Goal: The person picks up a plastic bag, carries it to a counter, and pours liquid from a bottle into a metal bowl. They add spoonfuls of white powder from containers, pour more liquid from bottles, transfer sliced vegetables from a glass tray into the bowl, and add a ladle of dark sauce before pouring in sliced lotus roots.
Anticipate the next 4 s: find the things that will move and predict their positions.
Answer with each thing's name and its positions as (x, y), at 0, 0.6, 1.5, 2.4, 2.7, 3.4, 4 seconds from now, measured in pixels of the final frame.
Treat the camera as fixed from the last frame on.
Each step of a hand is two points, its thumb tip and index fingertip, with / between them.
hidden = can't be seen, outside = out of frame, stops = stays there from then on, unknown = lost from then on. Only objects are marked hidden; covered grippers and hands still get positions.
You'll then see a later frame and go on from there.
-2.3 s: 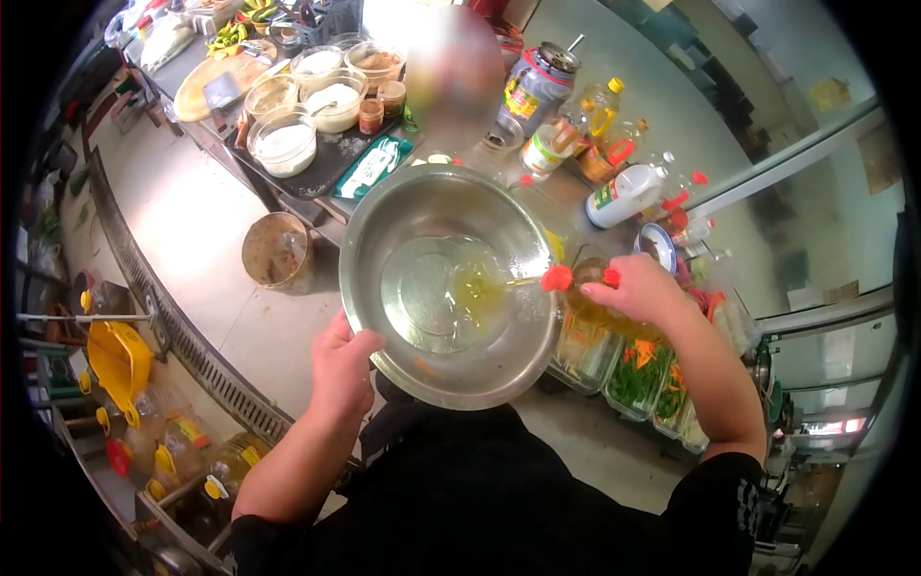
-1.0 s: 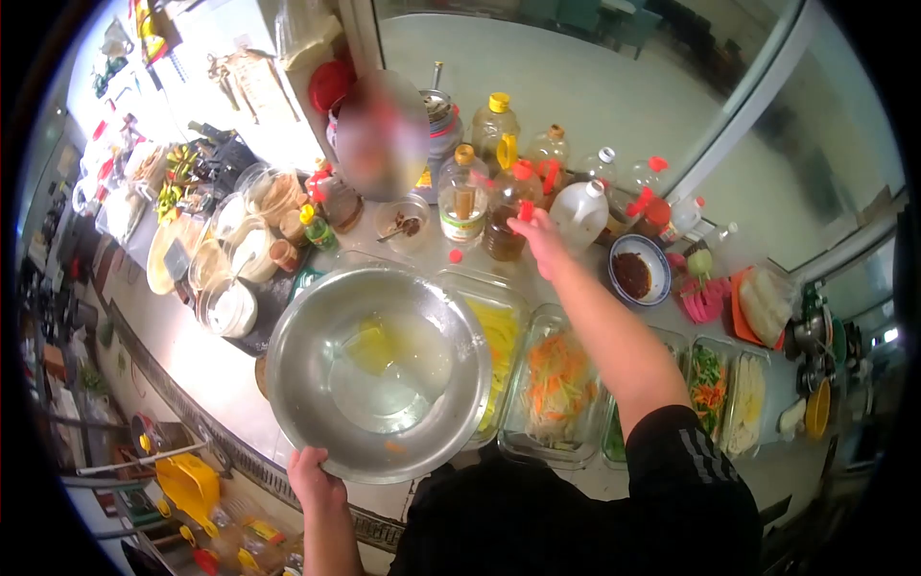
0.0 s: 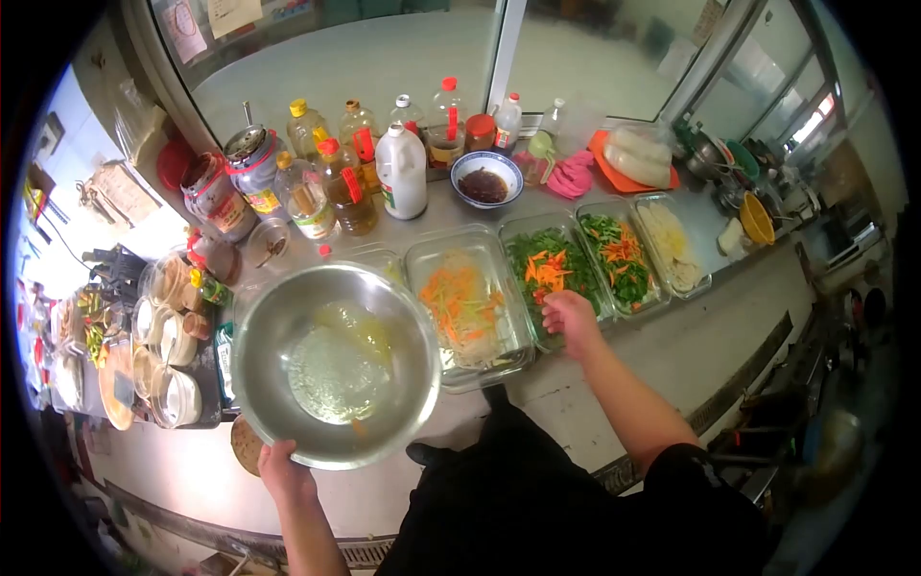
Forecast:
large stainless steel bowl: (337, 366) (461, 303) (656, 333) (694, 500) (707, 511) (706, 497) (681, 413)
long-handled metal ladle: hidden hidden hidden outside (756, 575) outside (802, 445)
left hand: (289, 441)/(285, 422) (423, 391)/(410, 378) (600, 330)/(603, 327) (692, 493)/(683, 486) (712, 515)/(703, 501) (699, 504)/(693, 494) (628, 435)/(629, 422)
right hand: (552, 298)/(549, 302) (588, 247)/(587, 252) (696, 458)/(691, 461) outside (742, 575)/outside outside (756, 500)/(761, 491)

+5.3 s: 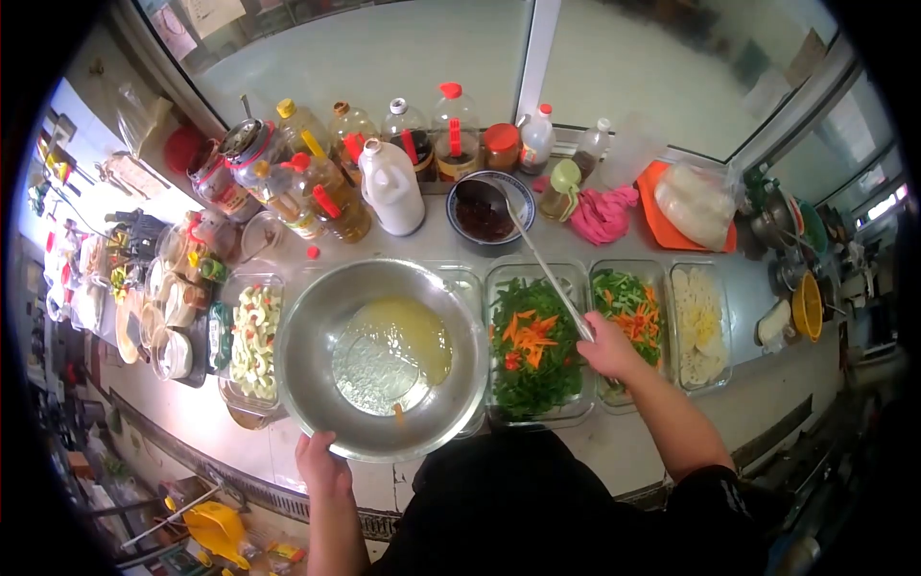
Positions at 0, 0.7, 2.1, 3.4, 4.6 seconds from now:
large stainless steel bowl: (383, 359) (375, 364) (386, 318) (400, 324) (378, 347)
long-handled metal ladle: (527, 242) (515, 277) (484, 307) (526, 261) (524, 282)
left hand: (328, 434)/(323, 415) (323, 434)/(318, 417) (335, 386)/(332, 370) (337, 395)/(332, 375) (330, 420)/(322, 404)
right hand: (580, 344)/(585, 323) (540, 367)/(538, 352) (584, 437)/(587, 404) (591, 419)/(587, 396) (553, 379)/(553, 364)

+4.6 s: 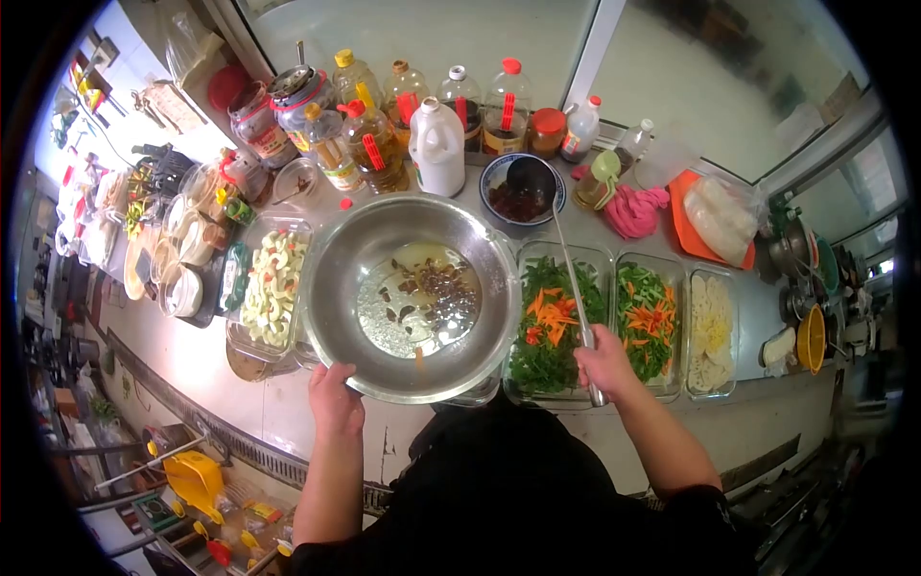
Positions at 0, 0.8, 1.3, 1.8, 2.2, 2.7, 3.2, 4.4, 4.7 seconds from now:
large stainless steel bowl: (412, 297) (419, 292) (419, 291) (425, 281) (429, 283) (424, 289) (415, 295) (418, 296) (424, 286)
long-handled metal ladle: (564, 252) (566, 248) (571, 241) (526, 281) (523, 285) (582, 233) (562, 248) (571, 241) (569, 241)
left hand: (349, 366)/(344, 348) (355, 357)/(351, 339) (355, 355)/(350, 338) (361, 342)/(356, 329) (365, 346)/(358, 331) (360, 354)/(354, 333) (355, 361)/(350, 339) (359, 362)/(355, 341) (366, 347)/(360, 335)
right hand: (577, 353)/(579, 339) (584, 349)/(584, 335) (594, 346)/(592, 330) (604, 418)/(609, 394) (602, 419)/(605, 398) (615, 365)/(612, 344) (588, 346)/(586, 333) (596, 345)/(592, 328) (612, 389)/(612, 370)

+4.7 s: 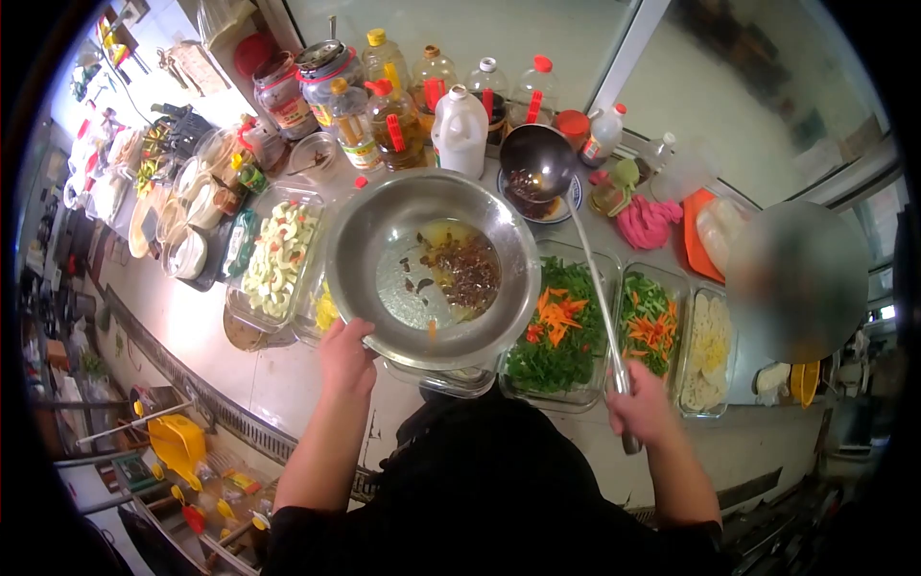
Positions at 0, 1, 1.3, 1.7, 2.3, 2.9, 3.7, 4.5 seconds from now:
large stainless steel bowl: (433, 269) (554, 390) (588, 471) (601, 573) outside (678, 479) (687, 387) (722, 343)
long-handled metal ladle: (583, 242) (607, 479) outside outside outside hidden hidden hidden
glass tray of sliced lotus root: (705, 351) (705, 351) (705, 351) (705, 351) (705, 351) (705, 351) (705, 351) (720, 385)
left hand: (368, 325)/(363, 312) (459, 371)/(473, 349) (520, 445)/(531, 436) (578, 571)/(587, 559) outside/(611, 575) (624, 474)/(632, 459) (633, 431)/(630, 406) (685, 389)/(682, 368)
right hand: (609, 393)/(611, 375) outside outside outside outside outside (705, 431)/(700, 426) (721, 417)/(716, 408)

